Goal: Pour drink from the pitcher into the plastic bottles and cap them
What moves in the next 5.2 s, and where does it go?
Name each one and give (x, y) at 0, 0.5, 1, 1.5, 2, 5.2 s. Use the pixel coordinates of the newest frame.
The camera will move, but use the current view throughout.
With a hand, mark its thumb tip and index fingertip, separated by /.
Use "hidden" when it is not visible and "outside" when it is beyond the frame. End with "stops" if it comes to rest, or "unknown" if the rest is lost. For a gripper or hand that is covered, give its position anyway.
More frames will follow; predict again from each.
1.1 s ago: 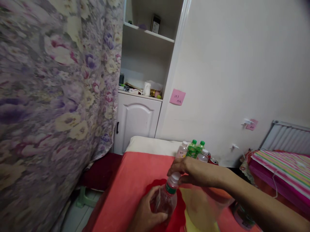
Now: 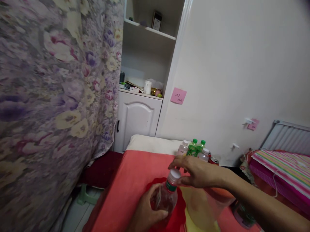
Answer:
clear plastic bottle with green neck band: (167, 197) (165, 197) (165, 196) (165, 191) (186, 163) (212, 152)
white bottle cap: (175, 173) (174, 172) (174, 172) (172, 168) (193, 145) (207, 143)
left hand: (164, 215)/(167, 188) (164, 212)/(166, 186) (162, 212)/(165, 185) (164, 206)/(161, 180) (155, 190)/(152, 180) unknown
right hand: (177, 184)/(169, 169) (175, 182)/(169, 172) (171, 186)/(168, 175) (172, 178)/(165, 168) (192, 150)/(187, 146) (227, 220)/(222, 222)

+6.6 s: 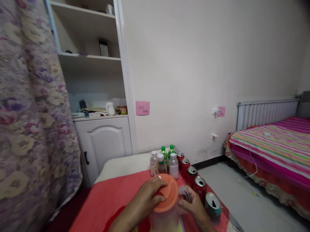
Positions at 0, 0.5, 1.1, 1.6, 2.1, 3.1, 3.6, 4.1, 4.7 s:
orange pitcher lid: (164, 192) (162, 193) (164, 194) (163, 197) (154, 190) (160, 199) (157, 184) (158, 187) (158, 187)
left hand: (160, 200)/(167, 188) (161, 192)/(167, 186) (163, 193)/(168, 192) (166, 200)/(170, 197) (161, 175)/(164, 177) (156, 187)/(159, 189) (157, 189)/(157, 189) (141, 182)/(149, 186) (151, 185)/(151, 188)
right hand: (179, 204)/(180, 196) (175, 204)/(178, 202) (176, 206)/(180, 204) (177, 207)/(182, 207) unknown

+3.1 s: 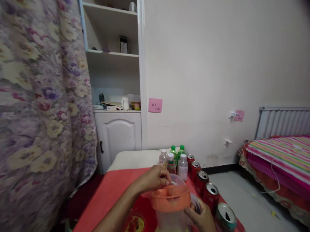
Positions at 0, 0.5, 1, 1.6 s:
orange pitcher lid: (171, 197) (168, 182) (169, 185) (170, 185)
left hand: (167, 184)/(170, 187) (168, 186)/(168, 187) (153, 177)/(160, 182) (164, 182)/(163, 185)

